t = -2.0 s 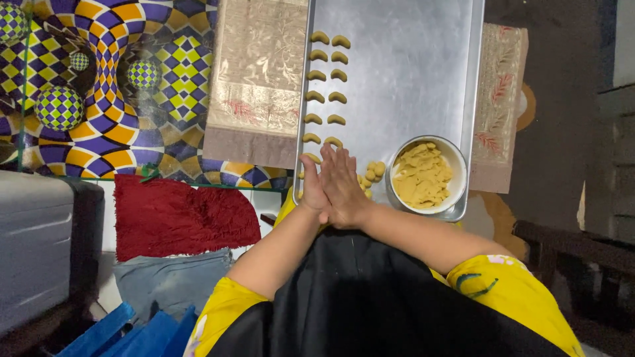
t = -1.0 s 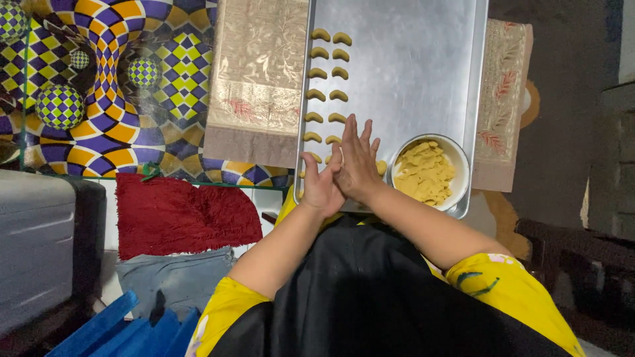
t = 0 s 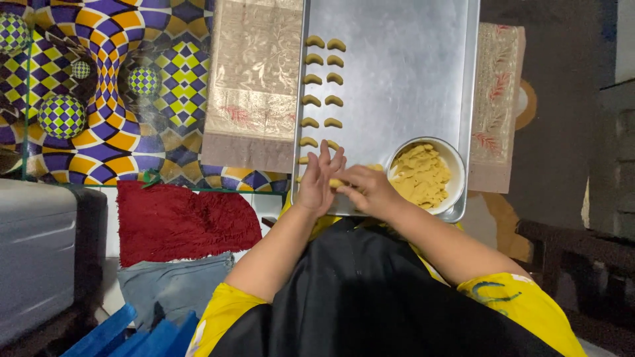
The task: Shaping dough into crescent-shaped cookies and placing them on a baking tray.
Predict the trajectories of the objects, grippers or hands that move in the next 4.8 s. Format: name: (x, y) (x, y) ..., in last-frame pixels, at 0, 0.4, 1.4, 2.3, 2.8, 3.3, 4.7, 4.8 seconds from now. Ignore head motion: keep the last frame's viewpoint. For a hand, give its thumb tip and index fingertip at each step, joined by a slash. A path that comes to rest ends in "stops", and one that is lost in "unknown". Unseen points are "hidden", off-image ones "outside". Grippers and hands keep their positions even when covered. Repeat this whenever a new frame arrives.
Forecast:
yellow cookie dough piece: (335, 183) (345, 146) (368, 60) stops
left hand: (304, 150)/(326, 141) (337, 157)/(337, 146) (305, 93)/(302, 80) (308, 101)/(297, 87) (343, 139)/(338, 133) (356, 163)/(353, 158) (336, 165)/(386, 169) (341, 166)/(395, 177)
right hand: (336, 191)/(333, 179) (339, 189)/(342, 188) (370, 64)/(373, 55) (368, 108)/(378, 96) (369, 182)/(375, 177) (373, 175)/(380, 170) (354, 236)/(362, 181) (368, 194)/(382, 149)

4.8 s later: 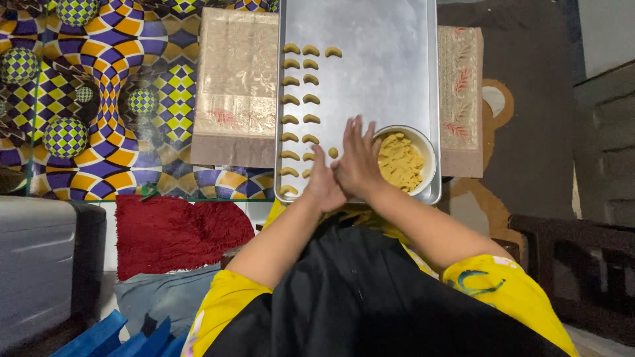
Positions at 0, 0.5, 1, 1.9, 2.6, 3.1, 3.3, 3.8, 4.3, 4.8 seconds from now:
yellow cookie dough piece: hidden hidden hidden hidden hidden (331, 176) (331, 173) (331, 165) (335, 130) (338, 101)
left hand: (307, 144)/(361, 153) (326, 159)/(332, 138) (298, 151)/(344, 150) (309, 140)/(357, 142) (298, 150)/(335, 138) (295, 155)/(340, 138) (291, 147)/(344, 141) (293, 139)/(333, 136) (339, 136)/(336, 130) (314, 118)/(316, 120)
right hand: (337, 171)/(344, 126) (313, 204)/(319, 149) (319, 210)/(320, 159) (325, 172)/(342, 127) (327, 166)/(349, 120) (320, 184)/(334, 131) (323, 173)/(339, 123) (329, 173)/(330, 159) (334, 161)/(337, 167) (338, 101)/(341, 97)

